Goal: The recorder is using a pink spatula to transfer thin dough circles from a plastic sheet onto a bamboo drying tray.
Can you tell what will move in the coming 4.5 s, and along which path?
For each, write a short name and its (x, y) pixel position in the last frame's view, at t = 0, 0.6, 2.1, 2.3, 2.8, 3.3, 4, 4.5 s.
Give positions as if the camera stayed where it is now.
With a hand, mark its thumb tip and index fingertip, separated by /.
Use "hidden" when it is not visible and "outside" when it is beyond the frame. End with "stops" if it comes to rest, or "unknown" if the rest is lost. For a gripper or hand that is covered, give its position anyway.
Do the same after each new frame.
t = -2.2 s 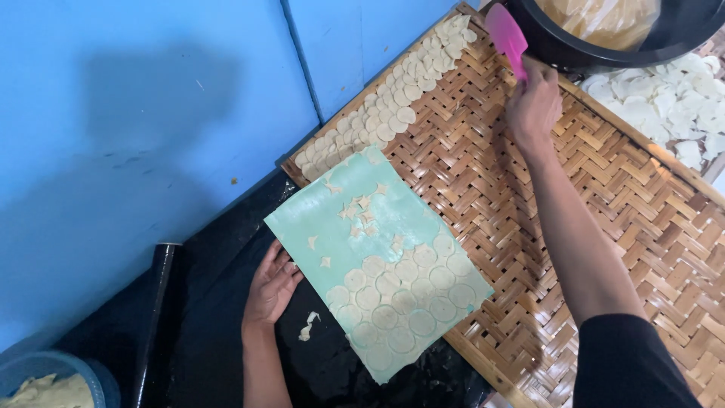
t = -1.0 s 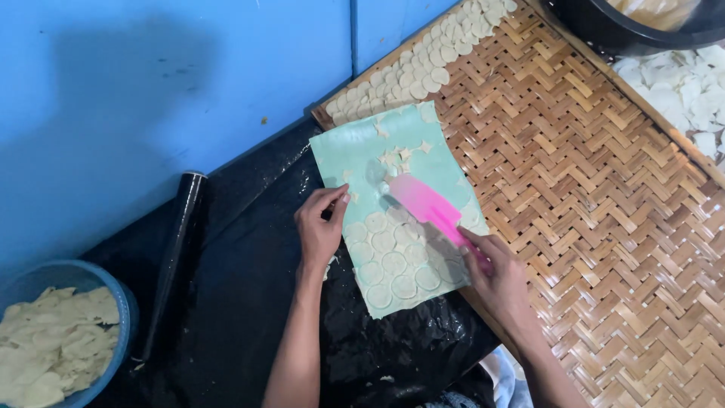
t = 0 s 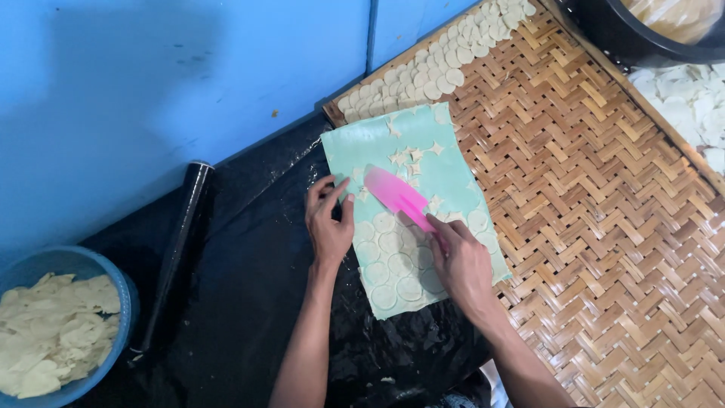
pink spatula: (406, 201) (422, 239) (392, 214) (335, 214) (350, 202) (433, 237) (518, 284) (517, 284)
mint green plastic sheet: (410, 207) (410, 208) (411, 209) (414, 209) (412, 210) (420, 212) (476, 226) (456, 211)
left hand: (351, 198)/(349, 181) (343, 197)/(344, 195) (342, 199)/(343, 197) (342, 208)/(342, 201) (342, 201)/(344, 200) (347, 196)/(352, 205) (412, 246)/(423, 252) (405, 253)/(417, 253)
right hand: (431, 236)/(429, 218) (451, 269)/(449, 253) (403, 268)/(417, 257) (365, 253)/(373, 242) (382, 242)/(384, 231) (454, 277)/(461, 267) (528, 333)/(537, 325) (532, 336)/(540, 313)

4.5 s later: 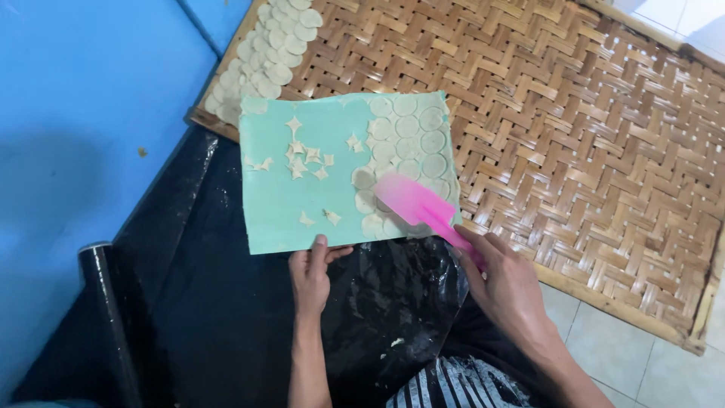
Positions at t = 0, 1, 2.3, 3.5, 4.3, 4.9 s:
pink spatula: (426, 212) (417, 234) (405, 84) outside (390, 114) (253, 250)
mint green plastic sheet: (349, 170) (343, 171) (309, 180) (321, 188) (303, 180) (309, 180)
thin dough circle: (373, 226) (365, 229) (362, 66) outside hidden hidden
left hand: (320, 235)/(335, 228) (315, 239)/(331, 232) (256, 230)/(273, 237) (260, 232)/(276, 243) (194, 226)/(228, 202) (203, 242)/(237, 213)
right hand: (458, 253)/(457, 228) (452, 264)/(446, 242) (436, 120)/(439, 106) outside (376, 188)/(385, 177) (276, 286)/(276, 270)

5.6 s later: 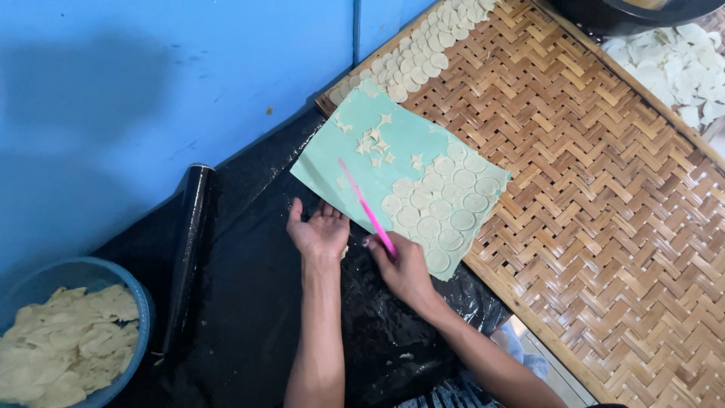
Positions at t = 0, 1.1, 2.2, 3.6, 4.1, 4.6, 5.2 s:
pink spatula: (368, 211) (347, 116) (343, 122) (465, 209) (450, 209) (442, 211) (447, 198)
mint green plastic sheet: (401, 180) (400, 183) (403, 184) (391, 194) stops
thin dough circle: (403, 188) (403, 188) (403, 188) (403, 188) (403, 188) (399, 202) (407, 181)
left hand: (294, 200)/(329, 191) (323, 199)/(326, 186) (342, 210)/(338, 194) (335, 217)/(345, 225) stops
right hand: (374, 244)/(374, 240) (383, 148)/(379, 139) (380, 152)/(378, 143) (500, 240)/(501, 235) (477, 233)/(480, 232) (469, 234)/(469, 227) (478, 224)/(472, 224)

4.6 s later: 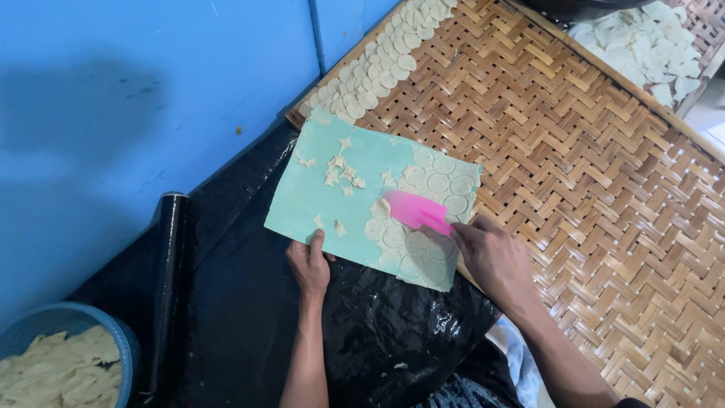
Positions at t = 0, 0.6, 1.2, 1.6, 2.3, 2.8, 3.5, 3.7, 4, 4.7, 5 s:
pink spatula: (424, 214) (428, 199) (489, 39) (485, 20) (492, 106) (524, 216) (493, 264) (490, 263) (487, 258) (475, 258) (471, 256)
mint green plastic sheet: (375, 203) (376, 204) (377, 209) (373, 211) (375, 208) (427, 209) (426, 216) (425, 217) (417, 218) stops
thin dough circle: (381, 209) (387, 185) (466, 17) (459, 6) hidden hidden hidden hidden hidden hidden hidden
thin dough circle: (375, 230) (375, 230) (375, 230) (375, 230) (375, 230) (375, 230) (375, 230) (375, 230) (375, 230) (435, 249) (431, 250)
left hand: (318, 231)/(329, 237) (319, 233)/(330, 238) (320, 235)/(325, 235) (316, 237)/(319, 235) (330, 239)/(339, 240) (393, 259)/(399, 246) (390, 264)/(394, 254) (390, 264)/(393, 255) (385, 262)/(389, 264) (386, 264)/(391, 254) (382, 267)/(387, 259)
right hand: (452, 235)/(452, 228) (461, 224)/(456, 222) (499, 72)/(501, 68) (497, 51)/(501, 41) (511, 150)/(515, 131) (536, 262)/(545, 240) (520, 305)/(519, 281) (516, 304)/(515, 281) (510, 300)/(512, 277) (502, 296)/(500, 275) (502, 293)/(497, 270)

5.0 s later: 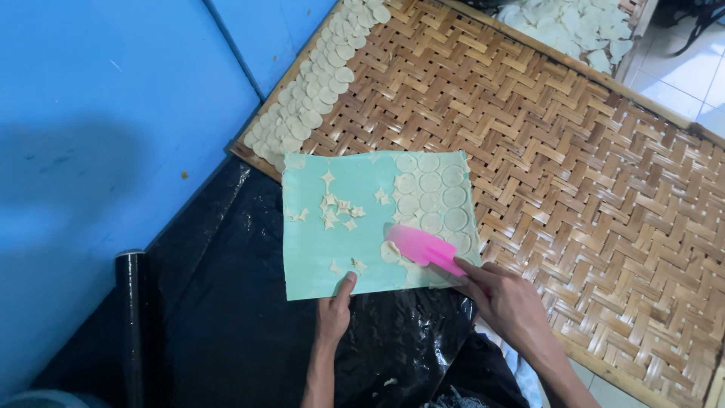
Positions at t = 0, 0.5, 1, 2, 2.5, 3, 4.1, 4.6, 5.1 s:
pink spatula: (429, 249) (430, 258) (434, 157) (408, 2) (411, 66) (408, 228) (399, 248) (371, 229) (348, 200)
mint green plastic sheet: (378, 222) (376, 223) (354, 216) (357, 219) (344, 213) (332, 212) stops
thin dough circle: (390, 252) (386, 251) (392, 141) outside hidden hidden hidden hidden hidden
left hand: (350, 276)/(355, 267) (347, 276)/(353, 279) (323, 268)/(322, 254) (319, 265)/(313, 260) (311, 264)/(302, 253) (296, 263)/(297, 255) stops
right hand: (464, 280)/(457, 258) (471, 281)/(464, 265) (466, 188)/(462, 175) (430, 28)/(426, 9) (442, 98)/(440, 82) (448, 249)/(440, 231) (451, 263)/(433, 243) (422, 246)/(400, 226) (389, 220)/(380, 205)

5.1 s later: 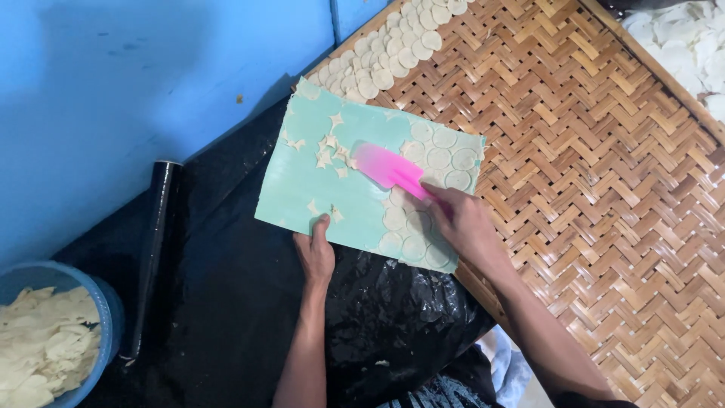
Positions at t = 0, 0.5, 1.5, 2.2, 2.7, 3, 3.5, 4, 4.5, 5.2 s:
pink spatula: (395, 172) (429, 223) (433, 236) (442, 220) (534, 40) outside outside (480, 103) (453, 218) (448, 232)
thin dough circle: (392, 244) (392, 244) (390, 244) (397, 220) (507, 13) outside outside hidden hidden hidden
right hand: (430, 205)/(426, 188) (474, 252)/(466, 231) (479, 261)/(467, 241) (486, 249)/(475, 235) (549, 84)/(546, 77) (558, 20)/(559, 16) (569, 20)/outside (510, 140)/(508, 122) (488, 251)/(485, 232) (483, 263)/(480, 245)

